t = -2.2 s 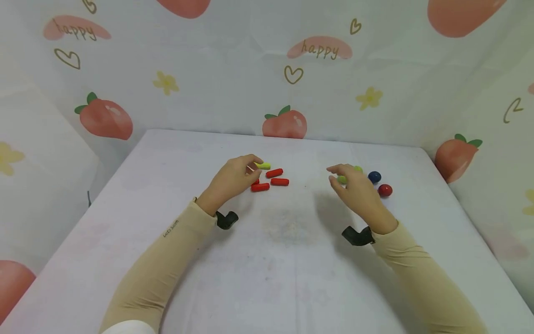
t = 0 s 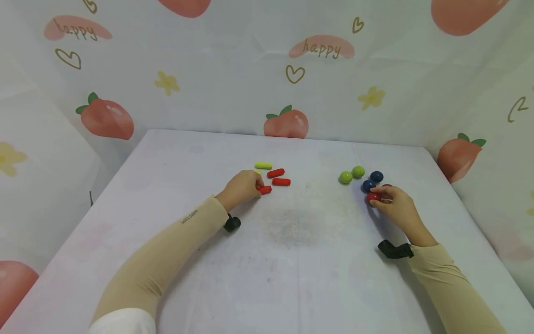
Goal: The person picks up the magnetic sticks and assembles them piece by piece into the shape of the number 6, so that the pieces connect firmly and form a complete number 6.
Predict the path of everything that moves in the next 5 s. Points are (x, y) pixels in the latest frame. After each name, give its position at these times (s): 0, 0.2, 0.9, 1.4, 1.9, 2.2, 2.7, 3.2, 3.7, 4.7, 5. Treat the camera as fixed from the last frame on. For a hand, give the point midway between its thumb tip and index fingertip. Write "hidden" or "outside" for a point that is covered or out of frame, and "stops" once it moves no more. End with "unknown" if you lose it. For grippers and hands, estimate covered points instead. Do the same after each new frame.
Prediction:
red magnetic stick: (264, 190) (265, 190) (287, 192) (287, 198) (289, 197) stops
red magnetic ball: (373, 199) (373, 198) (374, 198) (373, 198) (373, 199) (374, 199) (374, 198) (373, 198) (360, 191) (313, 190) (309, 193)
left hand: (261, 195) (263, 194) (280, 194) (281, 199) stops
right hand: (371, 198) (370, 198) (371, 197) (371, 197) (371, 197) (371, 197) (371, 196) (371, 197) (360, 190) (310, 188) (307, 191)

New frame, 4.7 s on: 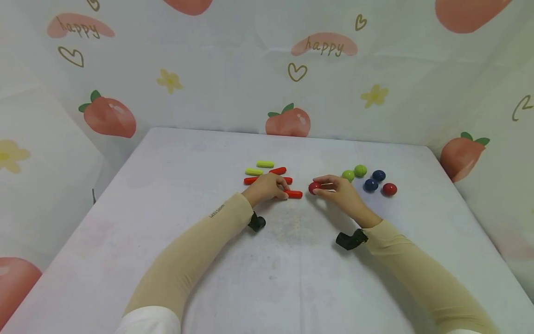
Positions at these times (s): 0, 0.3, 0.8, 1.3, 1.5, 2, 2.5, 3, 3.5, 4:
right hand: (312, 187) (309, 190) (306, 192) (306, 192) (306, 191) (306, 191) (323, 174) (359, 163) (350, 169) (342, 177)

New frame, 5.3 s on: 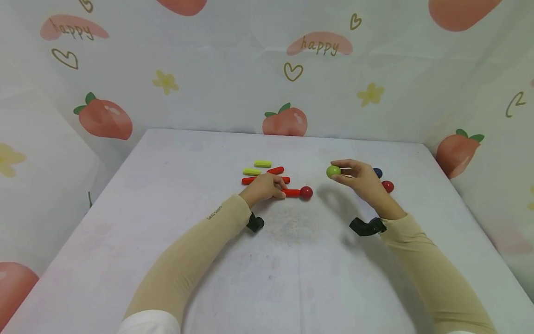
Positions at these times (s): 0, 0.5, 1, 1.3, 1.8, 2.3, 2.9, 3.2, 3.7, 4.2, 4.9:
green magnetic ball: (333, 172) (313, 183) (297, 207) (296, 211) stops
right hand: (331, 171) (311, 183) (294, 207) (292, 212) (291, 211) (291, 211) (291, 212) (290, 212) (300, 193) (304, 188) (302, 192)

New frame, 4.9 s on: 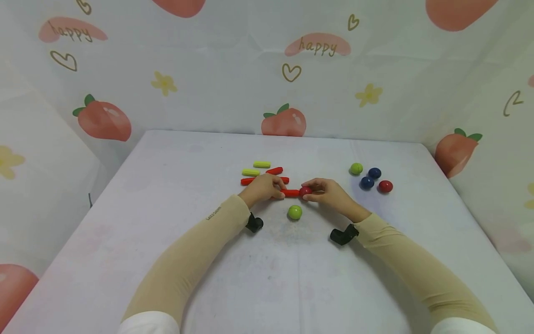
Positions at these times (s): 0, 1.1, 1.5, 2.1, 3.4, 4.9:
green magnetic ball: (295, 212) (295, 212) (295, 212) (290, 197) (272, 191) (275, 191)
left hand: (283, 195) (299, 199) (298, 212) (290, 196) (272, 191) (275, 191)

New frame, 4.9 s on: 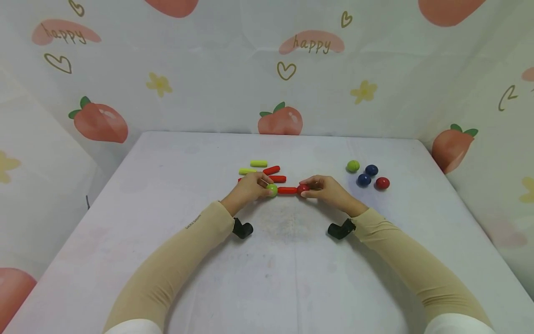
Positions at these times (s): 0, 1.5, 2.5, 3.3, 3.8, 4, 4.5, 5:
red magnetic stick: (240, 180) (240, 180) (248, 181) (256, 177) (258, 193) (260, 196) (263, 205) (267, 207)
left hand: (272, 190) (246, 168) (247, 181) (257, 177) (259, 192) (261, 196) (266, 202) (267, 203)

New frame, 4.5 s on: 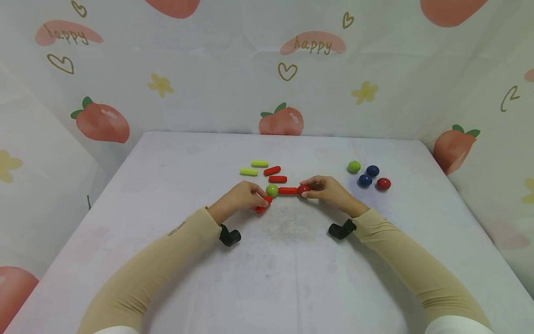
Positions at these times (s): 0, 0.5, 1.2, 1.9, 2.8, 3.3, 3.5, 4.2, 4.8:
right hand: (299, 191) (299, 191) (299, 190) (299, 191) (299, 191) (299, 190) (301, 189) (349, 164) (385, 166)

